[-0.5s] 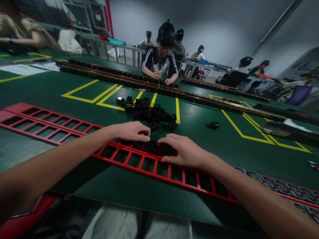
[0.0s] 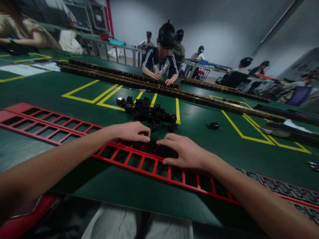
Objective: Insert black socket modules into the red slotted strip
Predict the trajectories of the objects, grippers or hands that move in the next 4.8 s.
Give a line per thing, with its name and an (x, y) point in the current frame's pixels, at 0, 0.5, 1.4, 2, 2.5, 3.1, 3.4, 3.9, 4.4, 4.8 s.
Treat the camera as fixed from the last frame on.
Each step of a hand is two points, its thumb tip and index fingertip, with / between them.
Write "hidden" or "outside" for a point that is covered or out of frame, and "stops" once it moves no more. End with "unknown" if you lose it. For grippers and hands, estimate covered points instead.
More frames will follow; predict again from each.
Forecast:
black socket module: (173, 127) (173, 127) (175, 128) (177, 135) (178, 135) (181, 124) (181, 128) (179, 133) (179, 147) (178, 155)
right hand: (163, 161)/(157, 144) (170, 145)/(167, 147) (178, 131)/(174, 129) (177, 135)/(174, 128) (176, 139)/(176, 134) (183, 122)/(178, 118) (183, 129)/(183, 122) (179, 137)/(178, 128) (182, 154)/(187, 143) (183, 164)/(185, 150)

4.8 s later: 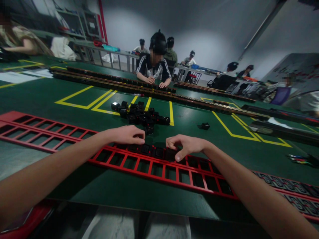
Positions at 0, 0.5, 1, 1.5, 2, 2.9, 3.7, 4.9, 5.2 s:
black socket module: (149, 128) (149, 128) (149, 128) (149, 128) (149, 128) (144, 132) (139, 126) stops
left hand: (144, 143)/(141, 143) (144, 143)/(141, 143) (144, 142)/(141, 143) (144, 142)/(140, 143) (144, 143)/(141, 143) (144, 136)/(144, 133) (134, 130)/(145, 126) (143, 130)/(144, 127) (141, 132)/(146, 125)
right hand: (176, 162)/(178, 149) (174, 160)/(177, 152) (172, 153)/(183, 147) (193, 150)/(196, 147) (181, 150)/(189, 146) (172, 131)/(182, 134) (171, 133)/(181, 136) (170, 136)/(177, 139) (170, 137)/(177, 140)

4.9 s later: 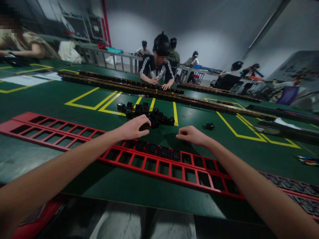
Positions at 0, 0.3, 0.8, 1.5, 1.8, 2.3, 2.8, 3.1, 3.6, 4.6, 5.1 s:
black socket module: (145, 127) (145, 128) (146, 128) (145, 127) (145, 127) (145, 128) (144, 129) (142, 128) (139, 133) (131, 141) (129, 143)
left hand: (148, 130)/(150, 127) (147, 132)/(152, 125) (146, 132)/(154, 125) (149, 131)/(152, 126) (150, 131)/(153, 126) (138, 130)/(150, 131) (140, 133)/(152, 124) (139, 131)/(145, 129) (130, 137)/(139, 134) (134, 140)/(138, 137) (137, 143)/(139, 137)
right hand: (175, 136)/(182, 139) (175, 137)/(182, 140) (176, 137)/(180, 140) (176, 138)/(177, 140) stops

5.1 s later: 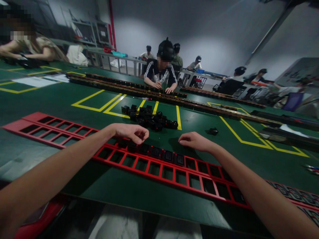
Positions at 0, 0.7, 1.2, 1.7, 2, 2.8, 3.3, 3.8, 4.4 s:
black socket module: hidden hidden hidden hidden hidden hidden (140, 120) (140, 121) (141, 127)
left hand: (141, 146)/(143, 141) (144, 144)/(144, 137) (142, 143)/(138, 141) (134, 149)/(136, 143) (135, 149)/(136, 140) (137, 149)/(135, 139) (143, 141)/(138, 136) (140, 125)/(143, 118) (144, 131)/(147, 126)

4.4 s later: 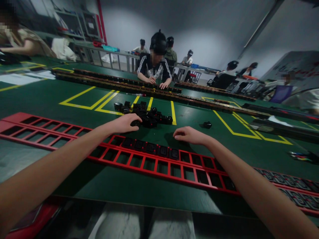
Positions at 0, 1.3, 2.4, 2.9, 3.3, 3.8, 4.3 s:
black socket module: (136, 123) (138, 127) stops
left hand: (139, 128)/(142, 122) (140, 132)/(147, 125) (140, 137)/(144, 128) (140, 135)/(144, 127) stops
right hand: (175, 138)/(173, 139) (175, 138)/(173, 139) (175, 138)/(173, 139) (171, 144)/(169, 142) (175, 164)/(171, 150) (172, 162)/(169, 149) (175, 155)/(172, 150)

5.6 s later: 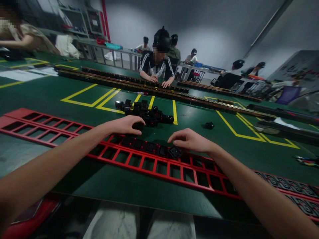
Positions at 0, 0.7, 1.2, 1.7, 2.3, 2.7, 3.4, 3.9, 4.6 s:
black socket module: (163, 151) (163, 151) (163, 151) (163, 151) (162, 150) (163, 149) (161, 149) (162, 145) (164, 143)
right hand: (173, 144)/(169, 145) (172, 146)/(178, 149) (174, 151)/(180, 149) (170, 151)/(166, 144) (164, 157)/(156, 145) (164, 157)/(157, 145) (161, 155)/(155, 145) (165, 150)/(156, 139) (169, 147)/(160, 137)

